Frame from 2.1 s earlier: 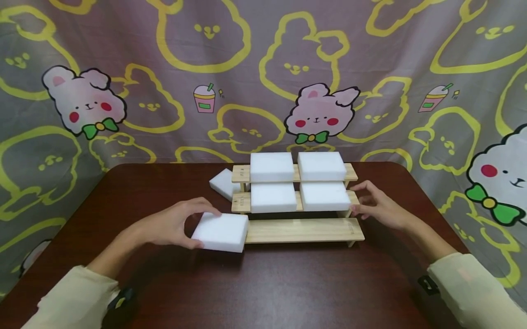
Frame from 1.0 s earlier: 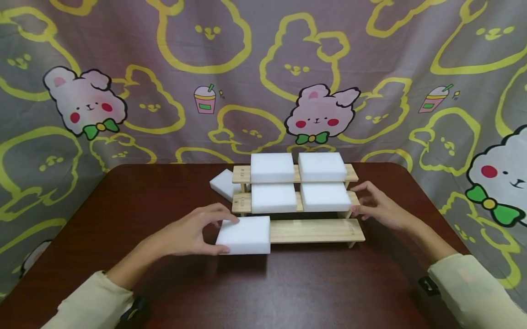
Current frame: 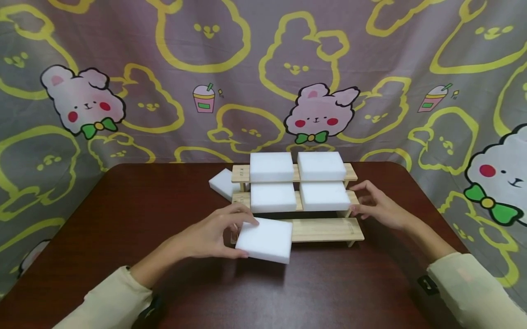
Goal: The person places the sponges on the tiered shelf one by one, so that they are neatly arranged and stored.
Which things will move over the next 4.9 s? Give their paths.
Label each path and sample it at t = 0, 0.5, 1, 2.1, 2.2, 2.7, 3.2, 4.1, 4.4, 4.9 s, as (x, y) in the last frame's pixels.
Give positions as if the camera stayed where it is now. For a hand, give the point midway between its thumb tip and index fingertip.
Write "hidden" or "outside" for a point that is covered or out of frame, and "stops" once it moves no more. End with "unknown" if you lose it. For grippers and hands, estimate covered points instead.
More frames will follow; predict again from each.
white rectangular sponge: (264, 239) (281, 240) (303, 241) (329, 236) (329, 236) (329, 234) (330, 232) (330, 228) stops
left hand: (253, 243) (265, 242) (286, 246) (313, 243) (313, 244) (313, 242) (312, 239) (313, 236) (313, 234) (314, 232)

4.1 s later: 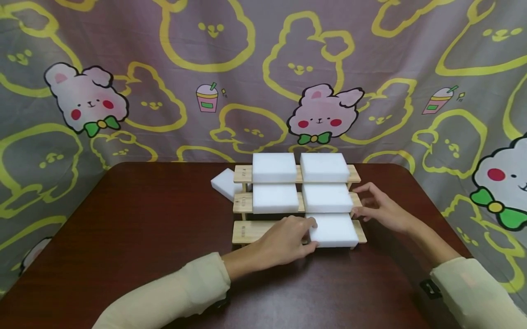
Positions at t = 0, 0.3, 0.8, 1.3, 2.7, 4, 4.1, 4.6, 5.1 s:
white rectangular sponge: (227, 185) (227, 185) (227, 185) (227, 185) (227, 185) (226, 186) (223, 187) (218, 194) (215, 196)
left hand: (316, 238) (316, 236) (316, 234) (312, 239) (226, 193) (222, 190) (219, 192) (209, 198) (205, 202)

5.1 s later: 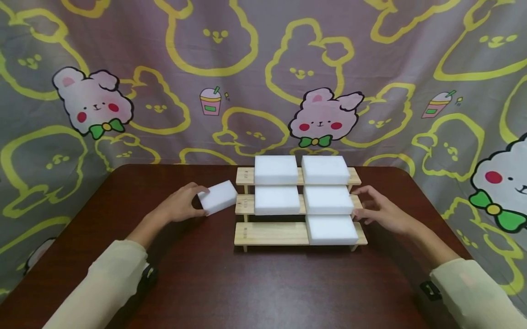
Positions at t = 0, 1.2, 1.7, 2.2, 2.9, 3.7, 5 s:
white rectangular sponge: (217, 197) (200, 196) (201, 200) (204, 206) (230, 216) (260, 231) (276, 242)
left hand: (207, 203) (186, 202) (185, 207) (187, 212) (214, 221) (242, 236) (259, 250)

